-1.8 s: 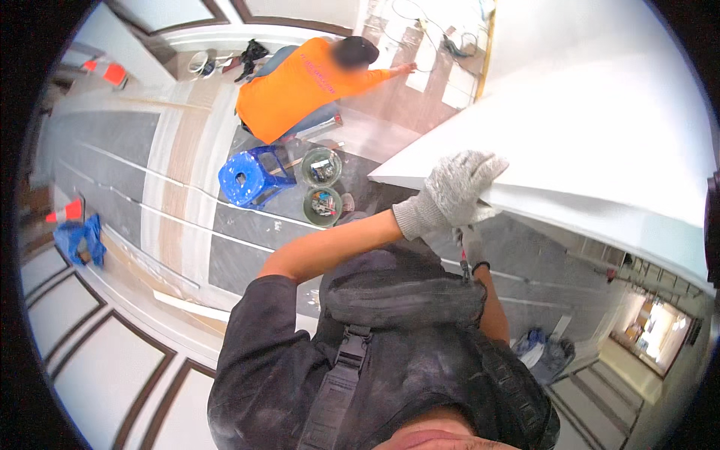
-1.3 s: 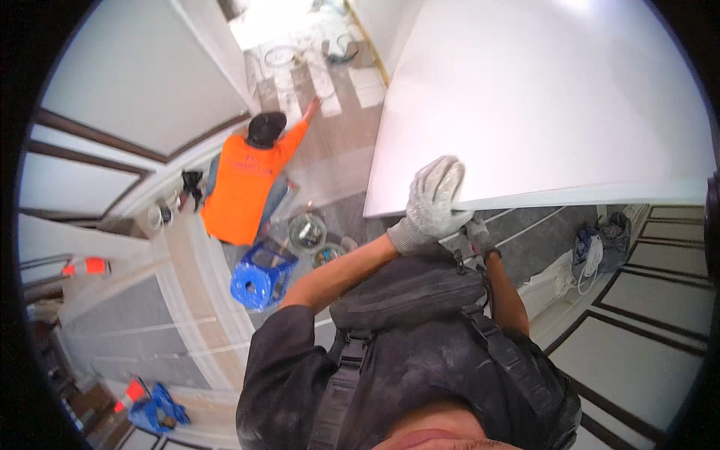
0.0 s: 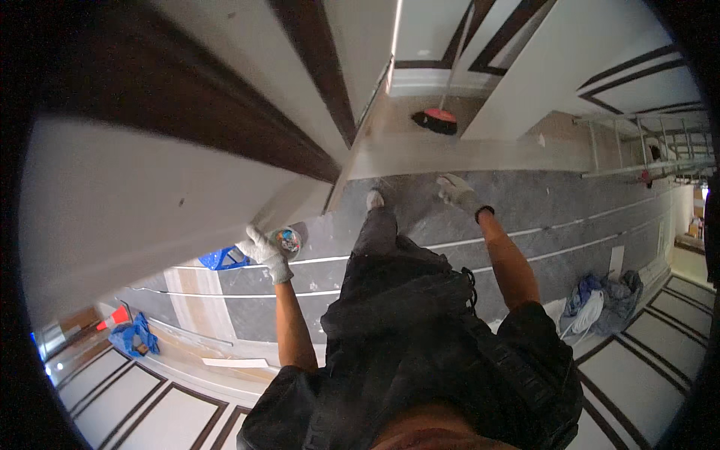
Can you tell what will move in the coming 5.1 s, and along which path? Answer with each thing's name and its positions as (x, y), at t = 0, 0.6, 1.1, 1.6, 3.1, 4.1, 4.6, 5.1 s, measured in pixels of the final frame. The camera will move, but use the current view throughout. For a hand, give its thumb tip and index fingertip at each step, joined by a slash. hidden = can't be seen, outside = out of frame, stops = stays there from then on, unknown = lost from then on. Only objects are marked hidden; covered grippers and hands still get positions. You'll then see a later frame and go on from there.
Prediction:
white door with dark brown trim: (191, 135) (257, 102) (348, 108) stops
red utility knife: hidden (442, 154) (415, 98) (392, 91) (388, 95) stops
left hand: (249, 226)/(239, 223) (259, 256)/(252, 251) (329, 184)/(326, 186) (365, 112)/(372, 111) (360, 104)/(366, 100) stops
right hand: (440, 181)/(437, 182) (429, 137)/(429, 146) (398, 98)/(399, 103) (385, 87)/(387, 90) (380, 87)/(377, 85) stops

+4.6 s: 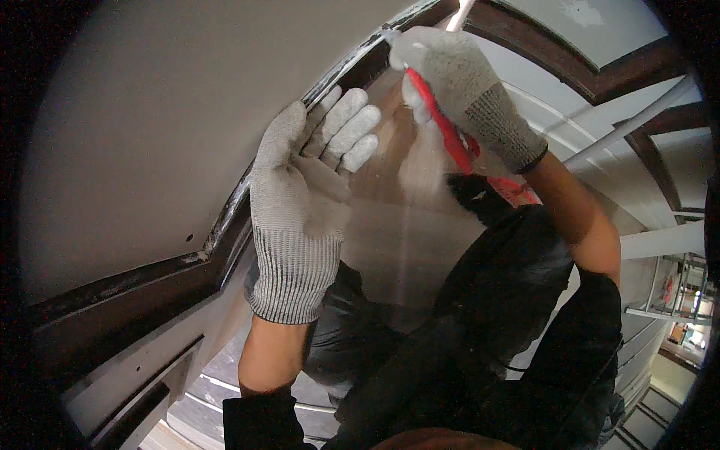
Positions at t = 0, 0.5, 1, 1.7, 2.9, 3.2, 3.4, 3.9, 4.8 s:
red utility knife: (434, 109) (429, 115) (427, 114) (443, 106) (453, 115) (450, 114) (428, 134) (476, 77) (453, 111)
left hand: (287, 106)/(334, 95) (291, 107)/(338, 92) (289, 112)/(337, 95) (308, 98)/(355, 87) (307, 99)/(356, 87) (308, 100)/(351, 87) (308, 99)/(348, 89) stops
right hand: (398, 61)/(393, 70) (400, 60)/(390, 62) (396, 77)/(382, 61) (412, 83)/(397, 65) (412, 87)/(394, 64) (416, 92)/(398, 72) (397, 105)/(377, 79) (431, 23)/(449, 54) (400, 28)/(407, 71)

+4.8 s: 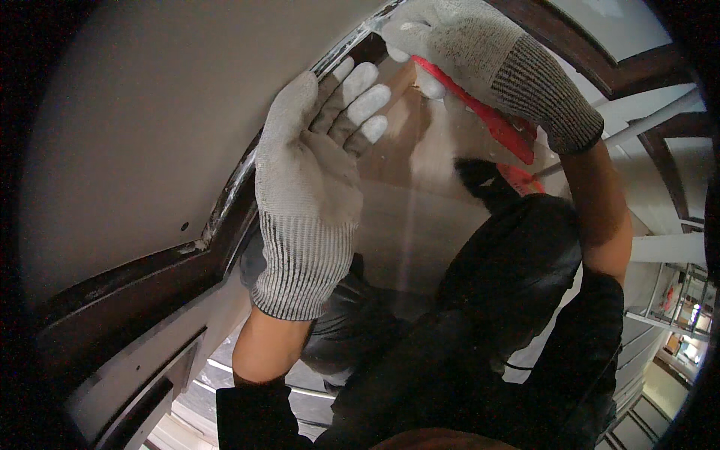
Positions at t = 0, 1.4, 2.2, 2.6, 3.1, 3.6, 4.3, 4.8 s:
red utility knife: (459, 94) (486, 78) (523, 79) (525, 73) (490, 77) (515, 83) (524, 99) (501, 108)
left hand: (297, 76)/(344, 67) (306, 70)/(350, 69) (468, 27)/outside (423, 47)/outside (278, 236)/(266, 160) (454, 25)/outside (394, 86)/(386, 33) (291, 280)/(274, 248)
right hand: (406, 3)/(412, 49) (444, 19)/(454, 45) (518, 21)/(492, 24) (522, 13)/(502, 25) (478, 19)/(454, 31) (515, 8)/(485, 15) (527, 40)/(498, 38) (480, 42)/(465, 65)

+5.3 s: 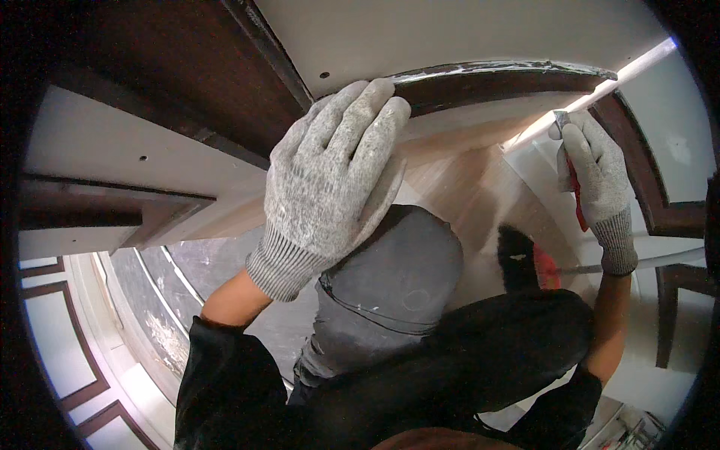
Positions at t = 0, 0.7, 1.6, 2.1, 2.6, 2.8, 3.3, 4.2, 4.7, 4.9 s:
red utility knife: (573, 174) (549, 156) (408, 200) (378, 204) (435, 208) (420, 177) (393, 194) (340, 151) (312, 144) (318, 143)
left hand: (385, 147)/(404, 105) (338, 175)/(340, 126) (304, 142)/(296, 104) (302, 136)/(298, 104) (312, 135)/(301, 119) (364, 156)/(360, 141) (314, 165)/(310, 178) (264, 150)/(229, 86) (284, 140)/(268, 91) (262, 138)/(264, 93)
right hand: (565, 126)/(557, 138) (534, 155)/(528, 139) (377, 149)/(377, 131) (365, 156)/(351, 122) (389, 134)/(394, 156) (397, 166)/(403, 150) (401, 220)/(369, 171) (343, 188)/(348, 106) (316, 181)/(322, 101) (313, 179)/(329, 102)

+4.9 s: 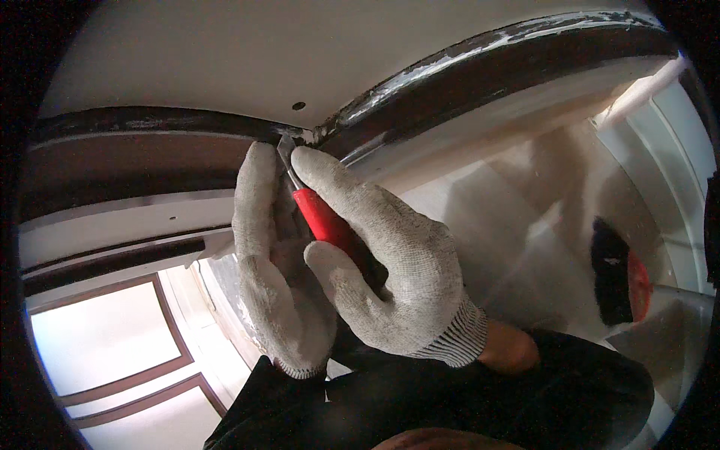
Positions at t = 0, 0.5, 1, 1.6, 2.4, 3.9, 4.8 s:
red utility knife: (317, 214) (326, 205) (322, 207) (333, 203) (306, 219) (295, 226) (396, 223)
left hand: (233, 256)/(261, 159) (220, 276)/(255, 164) (227, 264)/(269, 162) (226, 260)/(262, 163) (202, 271)/(241, 177) (180, 275)/(224, 178) (336, 250)/(323, 164)
right hand: (321, 250)/(321, 161) (325, 247)/(335, 158) (329, 239)/(334, 148) (334, 243)/(339, 155) (305, 252)/(310, 171) (287, 260)/(302, 168) (421, 231)/(410, 130)

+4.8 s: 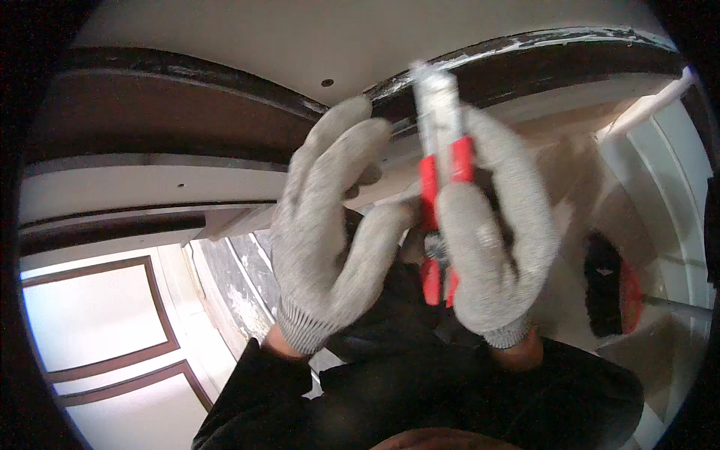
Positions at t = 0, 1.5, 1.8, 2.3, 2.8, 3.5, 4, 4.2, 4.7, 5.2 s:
red utility knife: (443, 180) (424, 188) (414, 189) (428, 196) (417, 200) (419, 192) (436, 174) (433, 172) (424, 182) (420, 175)
left hand: (373, 211)/(368, 130) (338, 179)/(320, 108) (337, 181)/(322, 108) (338, 185)/(320, 107) (331, 187)/(316, 110) (330, 185)/(315, 110) (327, 191)/(311, 111) (327, 188)/(311, 110) (329, 190)/(309, 108) (303, 196)/(315, 116)
right hand: (465, 186)/(459, 104) (414, 159)/(422, 133) (414, 159)/(427, 127) (414, 163)/(428, 138) (414, 161)/(424, 132) (409, 155)/(422, 127) (425, 146)/(435, 129) (428, 148)/(435, 138) (414, 159)/(427, 135) (415, 159)/(427, 140)

